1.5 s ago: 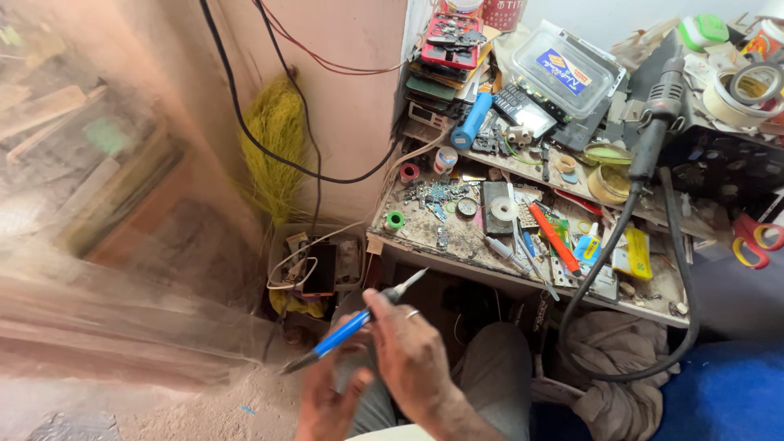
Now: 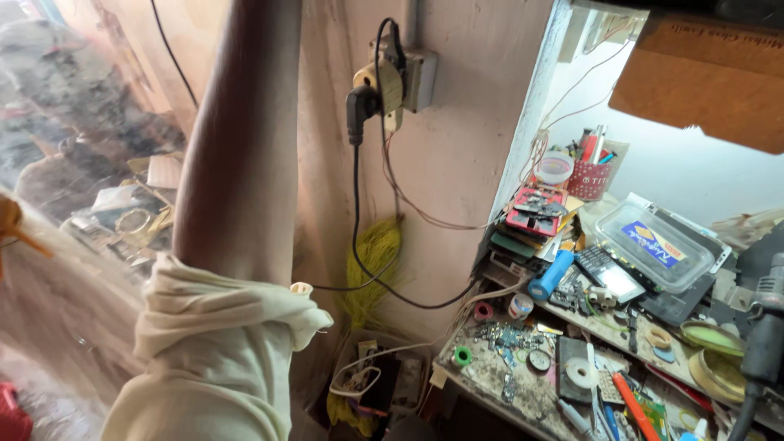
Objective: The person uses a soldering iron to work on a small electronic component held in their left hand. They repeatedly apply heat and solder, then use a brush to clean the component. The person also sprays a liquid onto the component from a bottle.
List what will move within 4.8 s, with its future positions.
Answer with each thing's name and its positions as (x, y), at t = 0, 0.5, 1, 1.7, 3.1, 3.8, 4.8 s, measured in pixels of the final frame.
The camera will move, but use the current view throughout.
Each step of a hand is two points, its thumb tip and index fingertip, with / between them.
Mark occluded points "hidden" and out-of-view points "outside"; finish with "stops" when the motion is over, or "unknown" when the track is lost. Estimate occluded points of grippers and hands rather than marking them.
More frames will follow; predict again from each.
small circuit board: (508, 388) (508, 388) (508, 388) (501, 404) (488, 394) (493, 423) outside
clear plastic spray bottle: hidden hidden hidden hidden (721, 182) outside outside

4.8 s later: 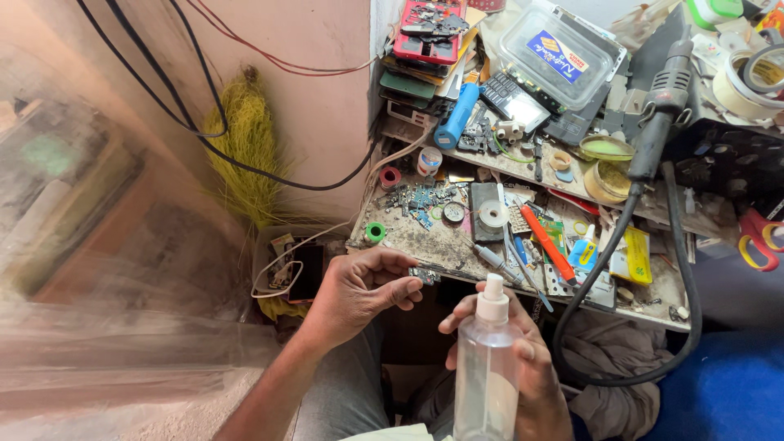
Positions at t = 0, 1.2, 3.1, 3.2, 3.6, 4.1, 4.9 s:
small circuit board: (424, 276) (431, 284) (407, 240) (406, 242) (409, 248) (414, 255) (414, 255)
clear plastic spray bottle: (486, 370) (470, 357) hidden hidden hidden hidden hidden
left hand: (411, 282)/(415, 265) (417, 288)/(423, 273) (395, 250)/(396, 235) (393, 252)/(394, 238) (394, 259)/(394, 245) (400, 266)/(398, 250) (401, 268)/(400, 251)
right hand: (519, 345)/(484, 280) (456, 342)/(468, 277) unknown

